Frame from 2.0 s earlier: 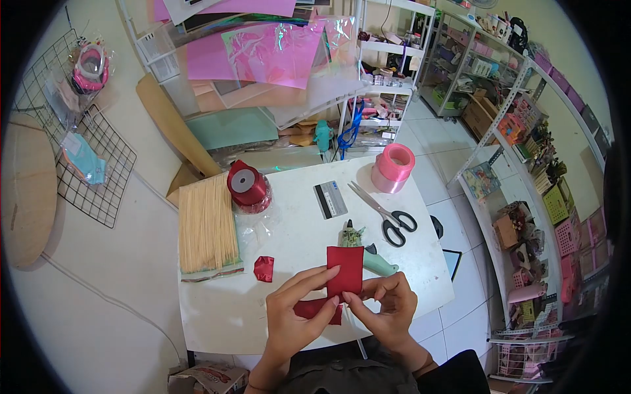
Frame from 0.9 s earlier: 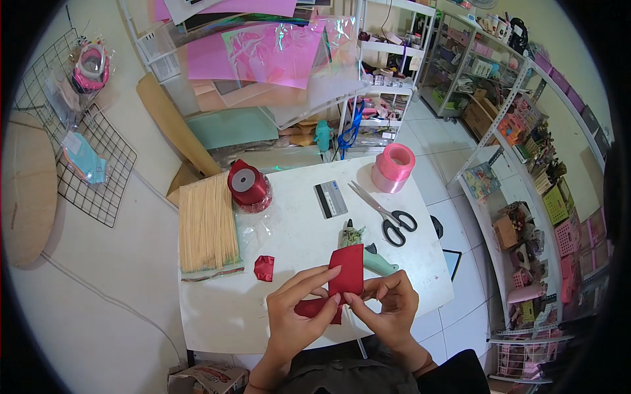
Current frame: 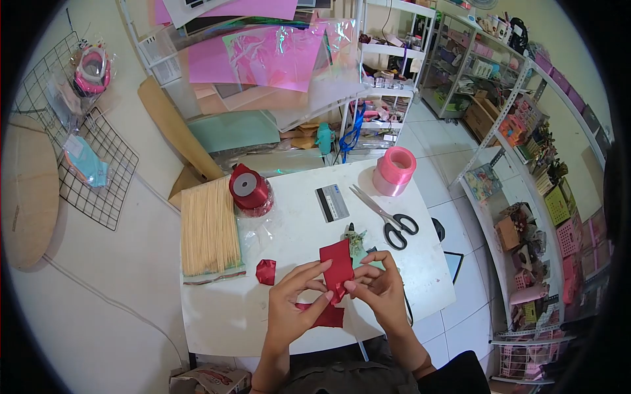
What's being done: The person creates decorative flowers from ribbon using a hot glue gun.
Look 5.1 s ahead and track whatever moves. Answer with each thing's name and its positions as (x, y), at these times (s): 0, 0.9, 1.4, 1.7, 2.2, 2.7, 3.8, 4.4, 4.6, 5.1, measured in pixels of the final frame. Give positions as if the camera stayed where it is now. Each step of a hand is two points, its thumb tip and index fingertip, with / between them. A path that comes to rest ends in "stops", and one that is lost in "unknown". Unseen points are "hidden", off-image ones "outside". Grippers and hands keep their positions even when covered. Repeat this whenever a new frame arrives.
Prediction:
red satin ribbon piece: (337, 269) (337, 270) (336, 270) (335, 275) (333, 277) (328, 275) (326, 273) (344, 285) (343, 287) (332, 293)
left hand: (331, 297)/(328, 263) (334, 298)/(325, 266) (333, 295)/(325, 267) (315, 275)/(296, 247) (318, 278)/(300, 255) (314, 276)/(297, 254) (312, 278)/(290, 265) (329, 283)/(321, 269) (326, 282)/(324, 277) (314, 279)/(320, 276)
right hand: (346, 285)/(365, 263) (344, 285)/(365, 263) (343, 287)/(362, 260) (342, 291)/(362, 264) (343, 295)/(363, 267) (344, 293)/(357, 260) (345, 289)/(356, 260) (356, 278)/(354, 262) (354, 278)/(353, 263) (351, 290)/(341, 280)

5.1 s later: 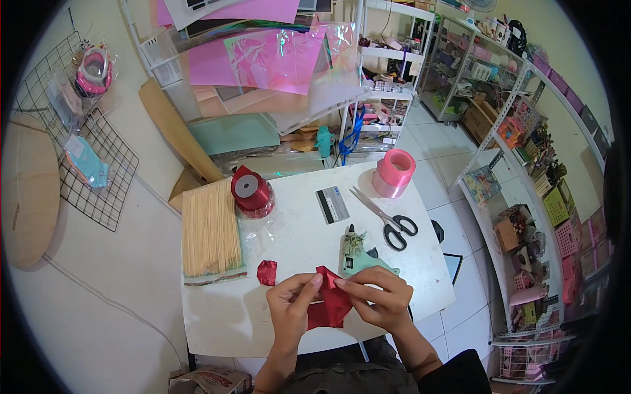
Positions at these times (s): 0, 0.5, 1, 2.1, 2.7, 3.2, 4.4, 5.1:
red satin ribbon piece: (333, 293) (330, 299) (328, 302) (330, 304) (330, 311) (336, 302) stops
left hand: (316, 279)/(321, 276) (314, 281)/(318, 278) (314, 284)/(316, 280) (319, 285)/(321, 280) (322, 289)/(323, 283) (332, 303)/(323, 273) stops
right hand: (352, 290)/(343, 279) (348, 296)/(337, 286) (347, 298)/(334, 290) (342, 295)/(346, 269) (335, 294)/(347, 263) (338, 291)/(352, 258) (340, 290)/(343, 255) (339, 288)/(349, 257)

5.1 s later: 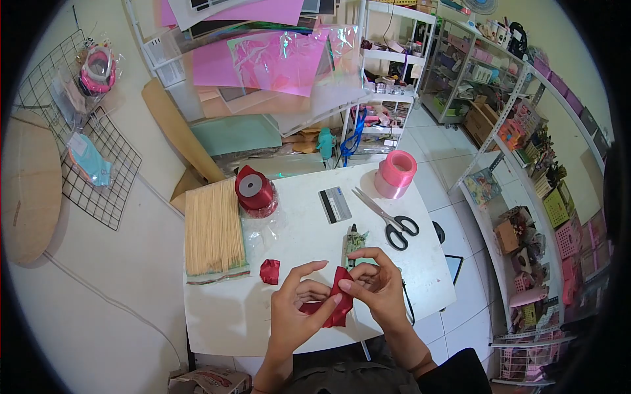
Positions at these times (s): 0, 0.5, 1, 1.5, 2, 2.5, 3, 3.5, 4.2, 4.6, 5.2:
red satin ribbon piece: (341, 295) (340, 293) (346, 272) (330, 272) (317, 265) (325, 267) (324, 270) (353, 285) (329, 274) stops
mint green hot glue gun: (358, 254) (358, 254) (358, 254) (358, 254) (360, 255) (393, 259) (386, 268) (397, 258) (381, 276) (378, 278) (378, 280)
left hand: (339, 297)/(323, 264) (337, 295)/(323, 261) (355, 290)/(340, 273) (327, 279)/(320, 274) (311, 270)/(301, 258) (318, 271)/(308, 260) (318, 274)/(313, 258) (345, 287)/(343, 276) (319, 277)/(313, 266) (323, 279)/(317, 268) (324, 281)/(317, 270)
right hand: (342, 285)/(352, 255) (343, 282)/(339, 278) (360, 264)/(357, 264) (353, 278)/(349, 271) (380, 280)/(379, 249) (388, 282)/(391, 258) (365, 293)/(361, 283) (359, 288)/(370, 269) (370, 292)/(364, 293) (367, 294)/(364, 295) (366, 297)/(365, 297)

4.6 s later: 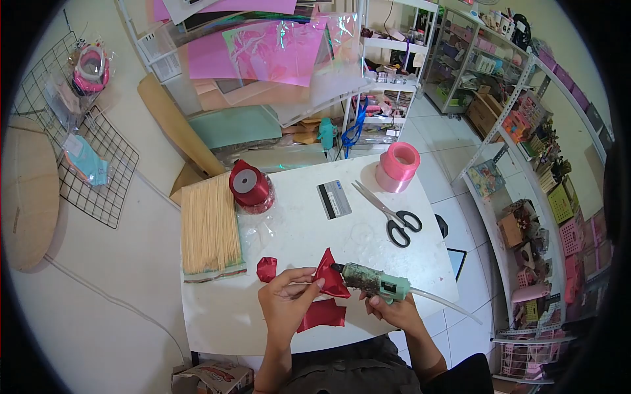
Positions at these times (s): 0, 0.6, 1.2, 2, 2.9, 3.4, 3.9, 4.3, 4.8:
red satin ribbon piece: (330, 277) (330, 278) (330, 278) (323, 276) (324, 276) (307, 264) (316, 263) (336, 275) (336, 281)
mint green hot glue gun: (377, 283) (376, 284) (378, 283) (381, 293) (382, 291) (359, 261) (353, 259) stops
left hand: (320, 280)/(314, 269) (321, 283)/(313, 271) (319, 283)/(311, 273) (310, 280)/(304, 271) (309, 280)/(303, 271) (295, 266)/(291, 256) (302, 263)/(301, 249) (323, 276)/(321, 259) (337, 293)/(324, 258)
right hand: (366, 297)/(363, 296) (364, 299)/(365, 298) (364, 297)/(369, 305) (370, 307)/(373, 310) (370, 306)/(375, 308) (369, 281)/(373, 254) (366, 284)/(369, 262) (350, 305)/(348, 299) (347, 302)/(352, 295)

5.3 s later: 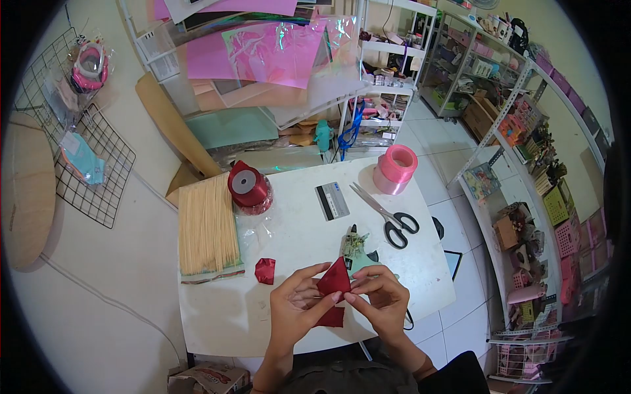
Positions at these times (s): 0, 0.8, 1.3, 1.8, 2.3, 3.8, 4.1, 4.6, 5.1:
red satin ribbon piece: (335, 279) (336, 282) (336, 283) (336, 282) (335, 280) (348, 291) (349, 287) stops
left hand: (338, 295)/(326, 263) (340, 297)/(326, 264) (339, 296)/(326, 264) (340, 296)/(326, 263) (340, 296)/(329, 263) (347, 301)/(333, 261) stops
right hand: (347, 298)/(352, 290) (348, 295)/(357, 282) (348, 296)/(364, 272) (358, 298)/(372, 265) (351, 320)/(355, 298) (353, 301)/(369, 262) (352, 305)/(360, 264) stops

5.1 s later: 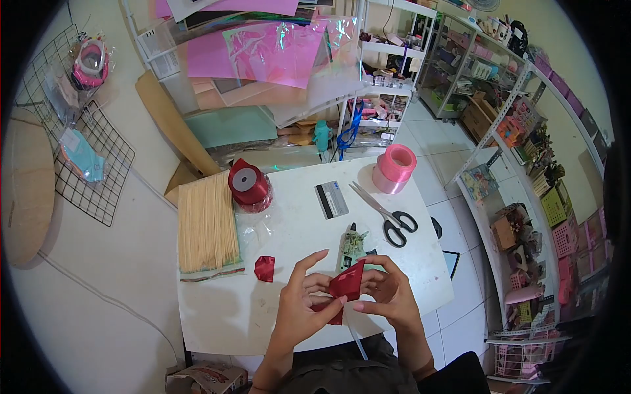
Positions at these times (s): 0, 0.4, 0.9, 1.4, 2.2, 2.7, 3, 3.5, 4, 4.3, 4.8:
red satin ribbon piece: (348, 282) (351, 284) (350, 282) (319, 271) (358, 319) (355, 285) (349, 289) (350, 300) (344, 298) (342, 296) (345, 290)
left hand: (345, 298)/(324, 252) (347, 299)/(329, 253) (348, 298)/(328, 251) (319, 289)/(292, 247) (340, 326)/(363, 277) (332, 286)/(312, 250) (332, 283)/(304, 250) (333, 290)/(306, 251) (329, 290)/(311, 255) (334, 294)/(309, 256) (337, 291)/(305, 254)
right hand: (354, 305)/(362, 261) (355, 303)/(361, 261) (354, 310)/(360, 258) (416, 280)/(432, 245) (383, 317)/(382, 311) (375, 301)/(376, 299) (369, 305)/(366, 304) (366, 309)/(364, 305) (358, 315)/(356, 312) (354, 316)/(353, 309) (348, 310)/(354, 301)

